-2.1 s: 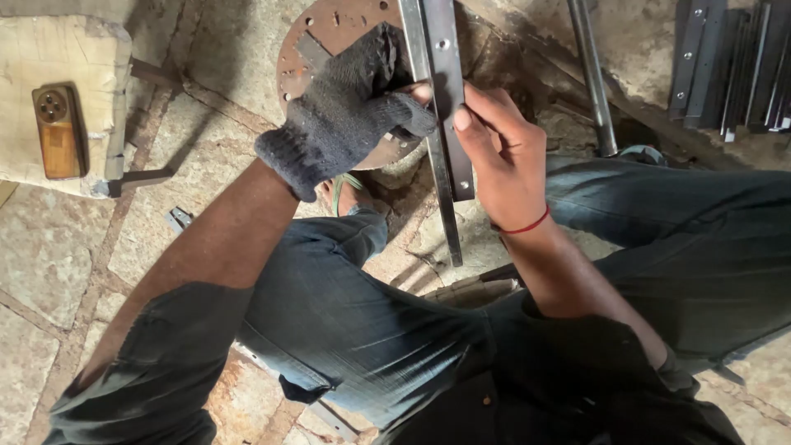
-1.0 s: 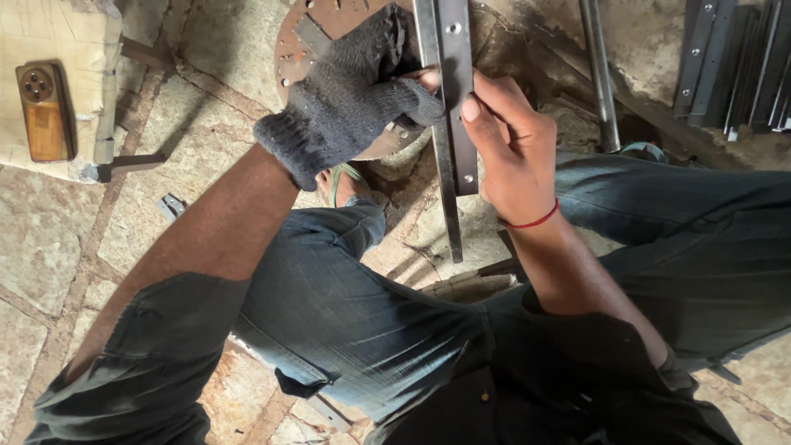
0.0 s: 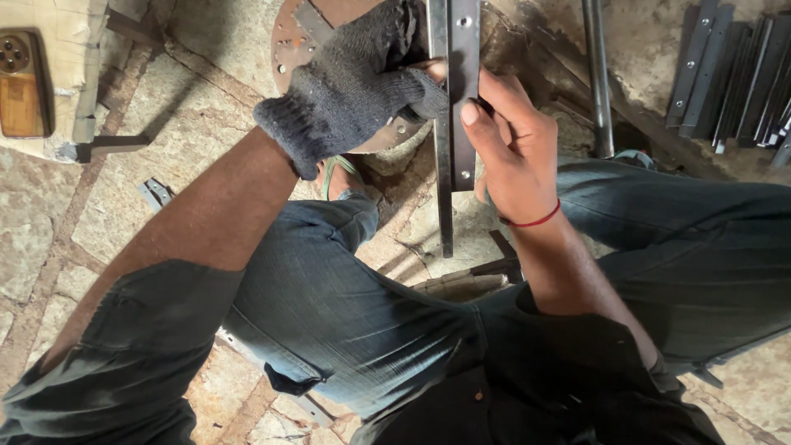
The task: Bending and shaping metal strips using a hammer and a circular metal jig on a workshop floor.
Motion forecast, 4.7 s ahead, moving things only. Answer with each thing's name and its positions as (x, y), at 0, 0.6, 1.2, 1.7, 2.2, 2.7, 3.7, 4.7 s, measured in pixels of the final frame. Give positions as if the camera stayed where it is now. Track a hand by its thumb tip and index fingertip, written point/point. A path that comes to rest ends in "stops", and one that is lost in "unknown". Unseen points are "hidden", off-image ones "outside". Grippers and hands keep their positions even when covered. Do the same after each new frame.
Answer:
flat metal strip with holes: (463, 82) (456, 85) (373, 111) (386, 110) (393, 100) (398, 100) (406, 95) (402, 111)
long square steel bar: (440, 99) (324, 80) (266, 154) (222, 136) stops
blue-headed hammer with steel handle: (597, 59) (597, 59) (597, 59) (597, 59) (656, 32) (573, 68) (472, 127) (447, 141)
left hand: (443, 77)/(444, 59) (331, 52)/(324, 37) (292, 164)/(272, 154) (352, 138)/(347, 128) (358, 156)/(343, 149) (350, 140)/(344, 149) (373, 145)/(359, 134) (375, 141)/(370, 139)
right hand: (464, 107)/(455, 67) (457, 115)/(463, 85) (391, 106)/(381, 102) (414, 97)/(406, 84) (650, 53)/(684, 39) (569, 101)/(572, 112) (469, 179)/(479, 184) (442, 180)/(460, 180)

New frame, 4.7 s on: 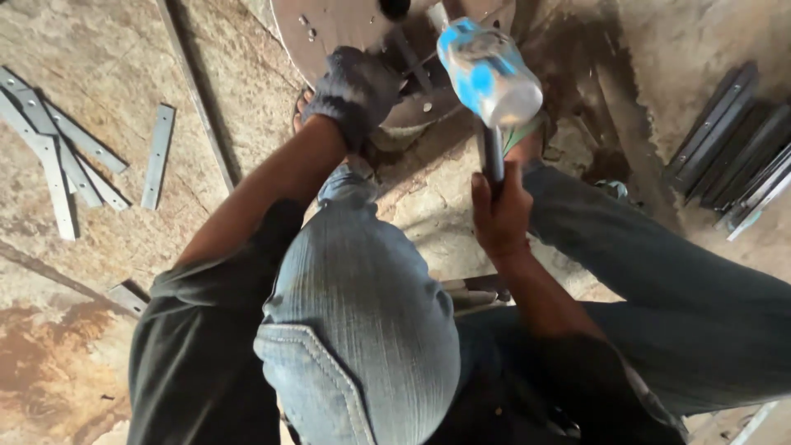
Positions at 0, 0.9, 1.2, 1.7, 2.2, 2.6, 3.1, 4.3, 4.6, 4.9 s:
flat metal strip with holes: (426, 58) (429, 49) (422, 44) (419, 58) (415, 72) (421, 67) (429, 62) (428, 3) (431, 11) (424, 2)
blue-headed hammer with steel handle: (491, 124) (516, 105) (485, 101) (444, 112) (462, 130) (443, 126) (488, 119) outside outside outside
left hand: (384, 90)/(377, 83) (380, 106)/(368, 94) (370, 94)/(362, 85) (397, 72)/(392, 63) (390, 55)/(380, 79) (387, 92)/(381, 90) (393, 101)/(384, 94) (404, 91)/(411, 86) (408, 109)/(424, 110) (336, 74)/(320, 48)
right hand: (474, 171)/(490, 172) (489, 161)/(500, 164) (480, 169)/(494, 177) (455, 181)/(474, 184) (468, 181)/(483, 184) (459, 181)/(478, 183) (487, 171)/(502, 178) (699, 38)/(719, 24) (487, 36)/(475, 24) (450, 46)/(449, 24)

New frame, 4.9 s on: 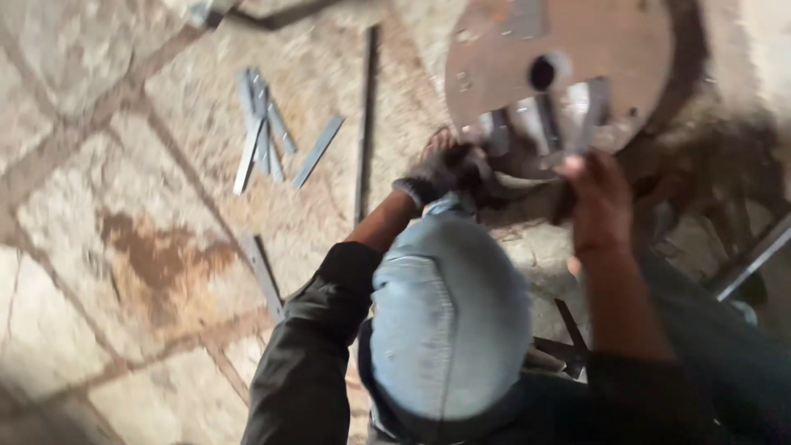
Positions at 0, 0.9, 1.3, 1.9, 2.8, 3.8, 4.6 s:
flat metal strip with holes: (562, 130) (729, 131) outside outside outside outside (787, 116)
long square steel bar: (366, 130) (560, 28) outside outside outside outside outside
left hand: (464, 157)/(458, 136) (517, 77)/(522, 41) outside (767, 145)/(775, 91) (787, 145)/outside (747, 132)/(760, 88) outside/(786, 86)
right hand: (574, 166)/(576, 151) (694, 168)/(718, 136) outside (763, 170)/outside (789, 168)/outside outside (757, 172)/outside

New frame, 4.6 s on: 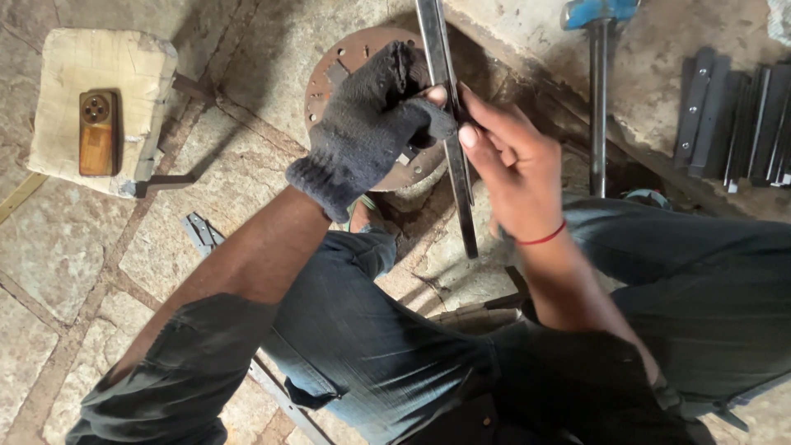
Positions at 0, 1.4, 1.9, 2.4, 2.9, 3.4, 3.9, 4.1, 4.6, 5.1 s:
flat metal strip with holes: (454, 96) (455, 110) (457, 111) (457, 111) (486, 92) (458, 102) (459, 107) (458, 110) (479, 100) (482, 103)
long square steel bar: (447, 109) (445, 125) (447, 129) (447, 126) (443, 118) (447, 112) (448, 120) (448, 122) (448, 118) (448, 115)
left hand: (441, 94)/(441, 81) (436, 93)/(429, 98) (439, 96)/(433, 95) (437, 94)/(430, 88) (437, 93)/(428, 91) (442, 101)/(433, 94) (439, 93)/(437, 92) (442, 97)/(434, 93) (440, 95)/(438, 84) (438, 98)/(436, 90)
right hand: (470, 135)/(477, 91) (464, 134)/(462, 92) (467, 132)/(465, 98) (463, 141)/(463, 97) (472, 123)/(484, 81) (450, 139)/(457, 93) (466, 132)/(454, 99) (461, 140)/(452, 99) (484, 122)/(477, 107) (466, 124)/(473, 89)

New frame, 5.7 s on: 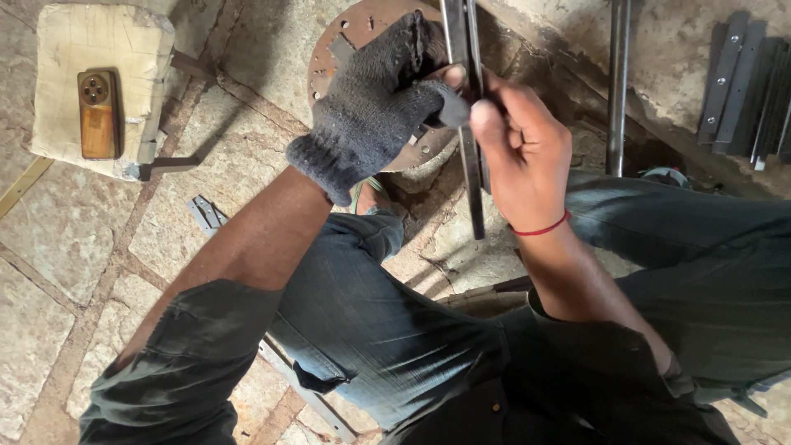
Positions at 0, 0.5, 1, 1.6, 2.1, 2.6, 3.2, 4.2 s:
flat metal strip with holes: (477, 72) (481, 90) (482, 97) (485, 103) (483, 103) (475, 102) (476, 95) (495, 108)
long square steel bar: (462, 87) (469, 97) (472, 111) (473, 115) (468, 113) (461, 112) (462, 101) (486, 110)
left hand: (460, 80)/(451, 73) (457, 76)/(448, 49) (445, 79)/(440, 66) (458, 75)/(450, 77) (452, 73)/(442, 83) (455, 71)/(441, 77) (453, 64)/(440, 69) (474, 78)/(459, 54)
right hand: (471, 114)/(470, 77) (483, 120)/(485, 81) (491, 123)/(487, 92) (492, 121)/(483, 92) (483, 115)/(483, 89) (478, 119)/(481, 95) (480, 128)/(479, 88) (496, 145)/(505, 92)

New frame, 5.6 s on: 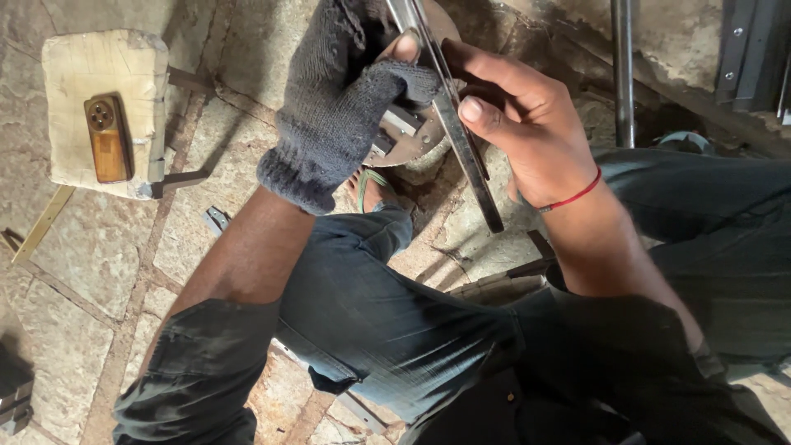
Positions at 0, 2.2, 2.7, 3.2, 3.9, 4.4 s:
flat metal strip with holes: (446, 77) outside (426, 163) (539, 31) (470, 73) hidden
long square steel bar: (438, 89) hidden hidden (330, 280) hidden hidden
blue-headed hammer with steel handle: (623, 52) (623, 52) (623, 52) (623, 52) (623, 52) outside
right hand: (464, 108)/(454, 54) outside (519, 136)/(459, 123) (599, 21)/(519, 15) (513, 54)/(494, 18) (537, 66)/(559, 48)

